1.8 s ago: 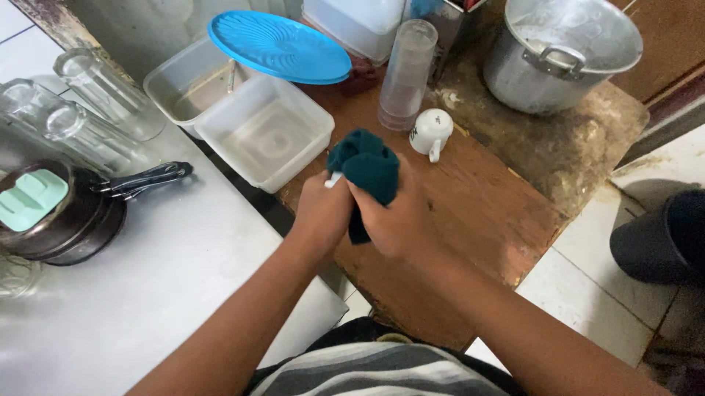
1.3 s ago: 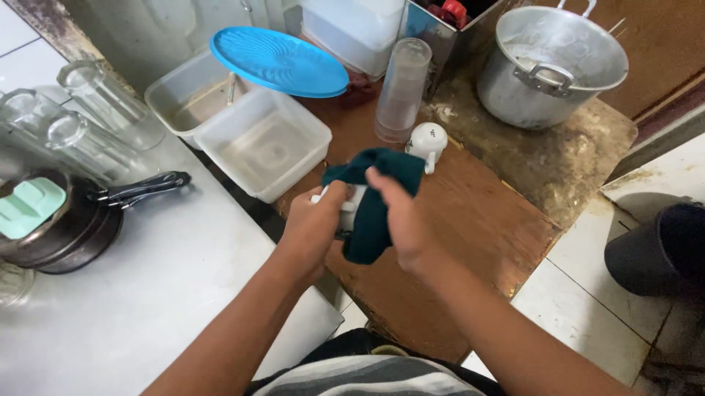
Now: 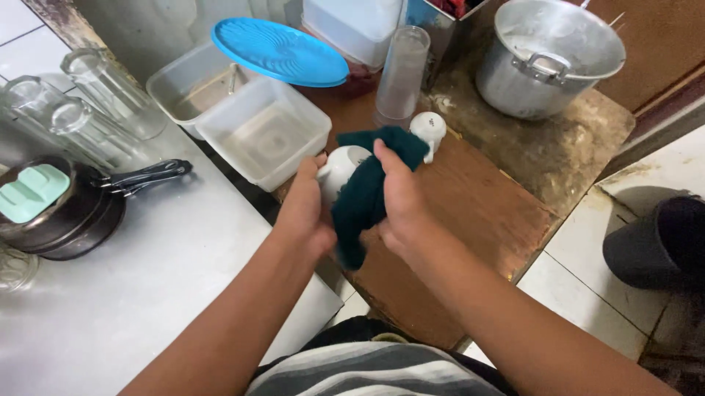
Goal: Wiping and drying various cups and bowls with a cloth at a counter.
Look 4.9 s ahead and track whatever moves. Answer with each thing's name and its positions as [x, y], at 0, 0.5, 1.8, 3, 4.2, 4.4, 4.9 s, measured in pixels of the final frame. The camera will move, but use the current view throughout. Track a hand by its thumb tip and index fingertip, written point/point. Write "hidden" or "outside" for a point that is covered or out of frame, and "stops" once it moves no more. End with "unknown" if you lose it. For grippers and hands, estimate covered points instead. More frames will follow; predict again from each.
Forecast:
dark teal cloth: [367, 189] [389, 183] [357, 256] [301, 244] [241, 279] [260, 260] [233, 311]
white mug with green print: [344, 176] [355, 187] [335, 238] [265, 239] [188, 283] [205, 278] [143, 359]
left hand: [322, 155]/[345, 158] [329, 168]/[360, 162] [313, 204]/[328, 217] [249, 209]/[282, 208] [177, 251]/[205, 249] [191, 245]/[223, 240] [172, 336]/[146, 327]
right hand: [374, 143]/[355, 154] [385, 159]/[377, 158] [356, 204]/[347, 210] [287, 263]/[288, 230] [227, 309]/[234, 279] [222, 265]/[235, 233] [209, 285]/[219, 284]

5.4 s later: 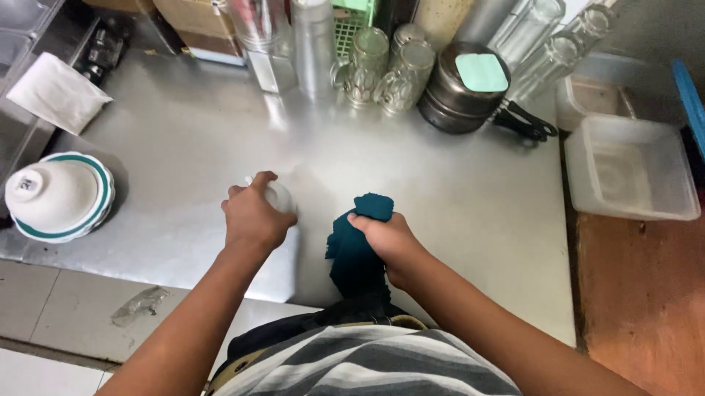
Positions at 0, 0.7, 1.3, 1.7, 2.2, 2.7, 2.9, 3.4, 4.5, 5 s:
dark teal cloth: [355, 247] [327, 226] [435, 250] [550, 313] [675, 323] [661, 330] [627, 329] [653, 314] [486, 190] [468, 196]
white mug with green print: [273, 200] [229, 173] stops
left hand: [290, 220]/[273, 178] [253, 197]/[228, 141] [430, 223]/[412, 225] [534, 264]/[515, 253] [662, 288]/[653, 261] [692, 279]/[620, 259] [680, 284]/[610, 247] [662, 241]/[644, 262] [456, 142]/[499, 167] [453, 143]/[466, 184]
right hand: [353, 216]/[349, 221] [331, 202]/[323, 204] [443, 243]/[431, 232] [571, 299]/[558, 296] outside/[686, 312] [694, 317]/[660, 310] [655, 319]/[621, 309] [680, 307]/[643, 292] [479, 243]/[483, 196] [473, 188]/[493, 167]

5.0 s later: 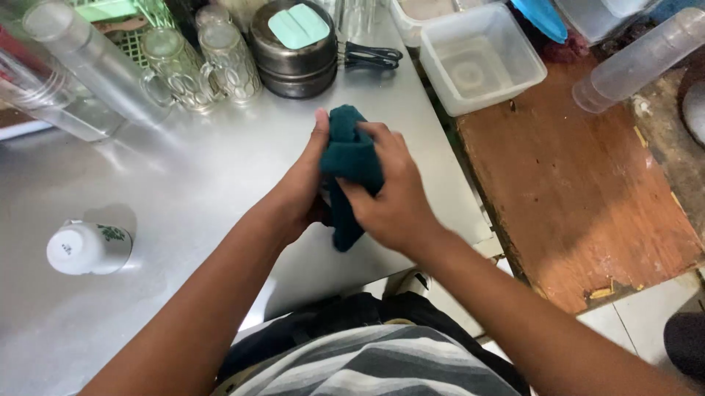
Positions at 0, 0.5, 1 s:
dark teal cloth: [349, 167] [329, 174] [341, 190]
left hand: [316, 116]/[357, 148] [308, 125]/[353, 155] [322, 137]/[346, 161]
right hand: [350, 157]/[362, 128] [315, 156]/[323, 143] [343, 138]/[350, 142]

